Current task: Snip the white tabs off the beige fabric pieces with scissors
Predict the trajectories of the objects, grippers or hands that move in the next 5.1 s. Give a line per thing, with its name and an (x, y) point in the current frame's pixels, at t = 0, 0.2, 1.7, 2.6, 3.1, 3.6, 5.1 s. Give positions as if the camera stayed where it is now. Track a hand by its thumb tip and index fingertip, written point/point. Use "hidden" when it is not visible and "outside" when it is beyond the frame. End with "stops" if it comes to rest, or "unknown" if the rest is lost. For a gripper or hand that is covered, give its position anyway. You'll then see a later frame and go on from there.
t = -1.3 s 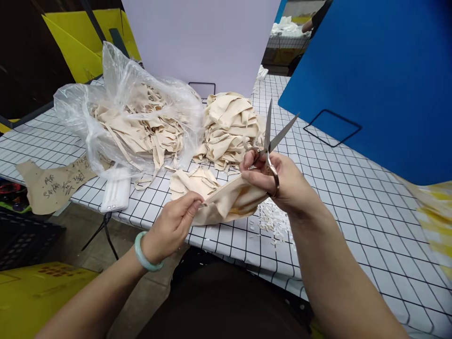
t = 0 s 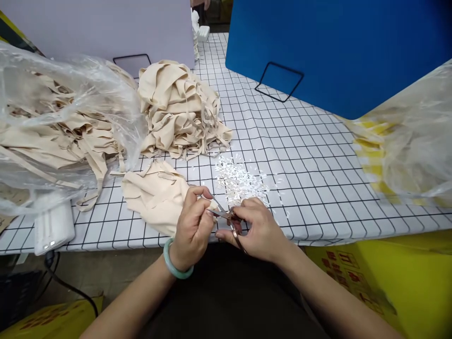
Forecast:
metal scissors: (227, 216) (228, 216) (260, 201) (191, 174) (165, 186) (192, 259) (215, 197)
beige fabric piece: (169, 209) (171, 209) (169, 208) (85, 255) (142, 230) (155, 220) (164, 217)
left hand: (209, 208)/(216, 218) (211, 208)/(218, 221) (234, 184)/(234, 198) (20, 270)/(50, 294) (98, 216)/(95, 227) (169, 206)/(178, 195) (173, 222)/(186, 235)
right hand: (214, 233)/(237, 232) (213, 234)/(238, 232) (245, 203)/(253, 200) (182, 185)/(188, 176) (166, 192)/(161, 188) (181, 265)/(183, 263) (198, 202)/(199, 202)

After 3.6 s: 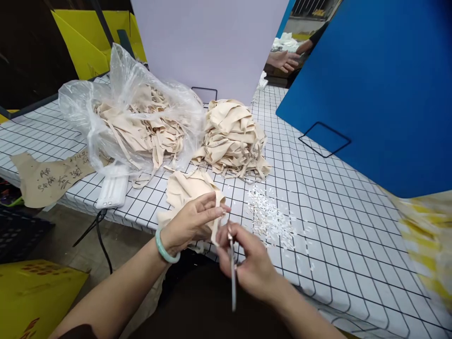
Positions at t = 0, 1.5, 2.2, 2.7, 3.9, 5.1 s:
metal scissors: (232, 256) (258, 215) (257, 218) (256, 234) (257, 238) (223, 227)
beige fabric piece: (206, 213) (211, 213) (216, 210) (201, 213) (214, 211) (206, 230)
left hand: (223, 206)/(225, 201) (224, 220)/(224, 236) (230, 220)/(232, 234) (238, 216)/(245, 229) (254, 223)/(255, 239) (190, 233)/(189, 234)
right hand: (219, 258)/(225, 256) (240, 213)/(243, 213) (237, 213)/(241, 213) (239, 239)/(247, 238) (239, 245)/(258, 254) (223, 231)/(232, 235)

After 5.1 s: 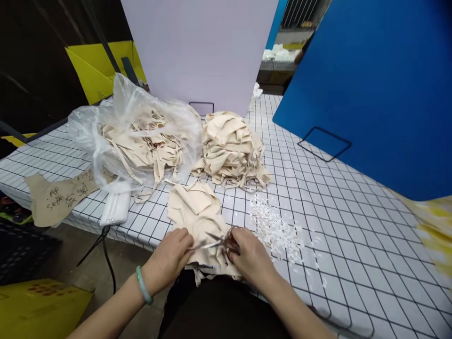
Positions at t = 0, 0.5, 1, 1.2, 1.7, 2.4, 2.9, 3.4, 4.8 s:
metal scissors: (225, 241) (290, 98) (233, 174) (222, 190) (238, 190) (243, 200) (237, 209) (232, 218) (257, 250)
beige fabric piece: (208, 245) (239, 136) (231, 133) stops
beige fabric piece: (191, 200) (191, 200) (191, 200) (197, 203) (202, 214) (218, 238) (221, 231) (224, 231) (248, 221)
left hand: (192, 248)/(191, 249) (219, 101)/(219, 109) (188, 183)/(195, 181) (197, 189)/(198, 185) (201, 200)/(203, 201) (218, 212)/(213, 215) (223, 222)/(224, 234) (221, 214)/(227, 231) (247, 238)/(253, 254)
right hand: (225, 244)/(234, 249) (255, 111)/(264, 113) (223, 182)/(231, 180) (221, 200)/(224, 198) (227, 202)/(233, 197) (224, 215)/(231, 210) (222, 221)/(226, 217) (215, 233)/(223, 230) (243, 260)/(270, 273)

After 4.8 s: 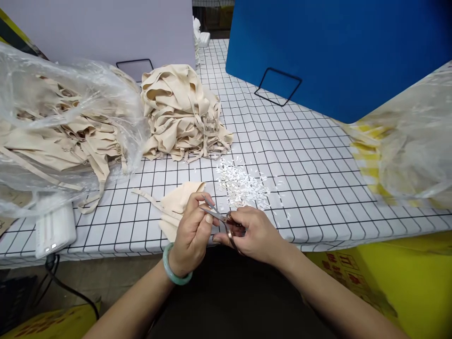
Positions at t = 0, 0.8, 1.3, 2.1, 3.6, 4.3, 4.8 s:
metal scissors: (225, 219) (270, 198) (205, 199) (201, 177) (186, 201) (211, 210) (212, 213)
beige fabric piece: (179, 207) (194, 208) (190, 223) (191, 226) (180, 233) (188, 227) (182, 229)
left hand: (209, 214)/(218, 227) (207, 219)/(205, 224) (167, 206)/(177, 204) (178, 195)/(183, 199) (161, 194)/(174, 207) (186, 202)/(195, 218) (194, 208)/(205, 220)
right hand: (211, 236)/(240, 235) (251, 206)/(265, 206) (202, 209)/(196, 203) (185, 190)/(190, 185) (164, 209)/(172, 205) (195, 231)/(219, 225) (197, 233)/(224, 228)

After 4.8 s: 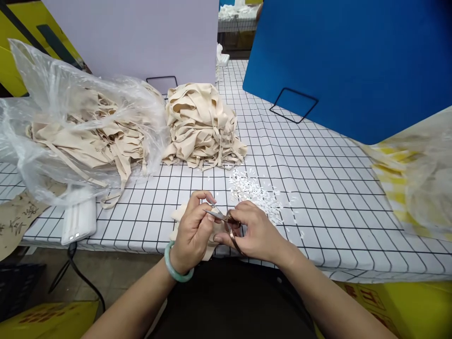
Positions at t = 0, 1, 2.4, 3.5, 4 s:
metal scissors: (226, 219) (281, 216) (189, 131) (224, 204) (208, 171)
beige fabric piece: (196, 232) (213, 230) (195, 117) stops
left hand: (212, 213)/(220, 226) (210, 203)/(205, 208) (131, 152)/(134, 148) (172, 183)/(171, 186) (170, 199)/(176, 206)
right hand: (211, 237)/(237, 236) (256, 221)/(268, 213) (173, 139)/(181, 135) (207, 210)/(213, 203) (191, 191)/(198, 190)

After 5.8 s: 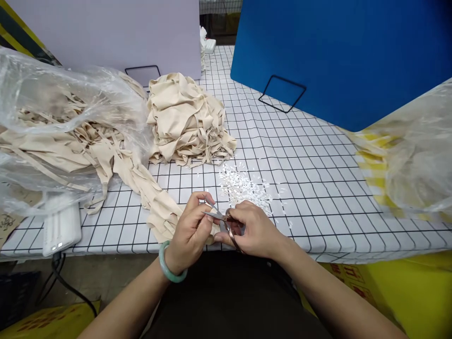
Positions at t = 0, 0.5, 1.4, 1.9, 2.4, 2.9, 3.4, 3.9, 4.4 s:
metal scissors: (225, 218) (232, 217) (209, 208) (191, 199) (205, 186) (192, 193) (183, 199) (167, 208) (178, 184)
beige fabric piece: (169, 224) (173, 218) (185, 221) (184, 224) (177, 227) (170, 222) (166, 229) (175, 220) (172, 226)
left hand: (210, 212)/(220, 225) (221, 211)/(229, 223) (171, 191)/(173, 193) (168, 192)/(172, 190) (169, 204)/(172, 204) (148, 202)/(152, 205) (148, 218)/(157, 217) (118, 218)/(121, 214) (147, 223)/(163, 229)
right hand: (212, 235)/(236, 234) (221, 229)/(246, 234) (194, 219)/(203, 207) (196, 207)/(195, 207) (181, 198)/(185, 195) (166, 209)/(177, 194) (159, 216)/(172, 203) (144, 221)/(153, 204) (170, 198)/(168, 188)

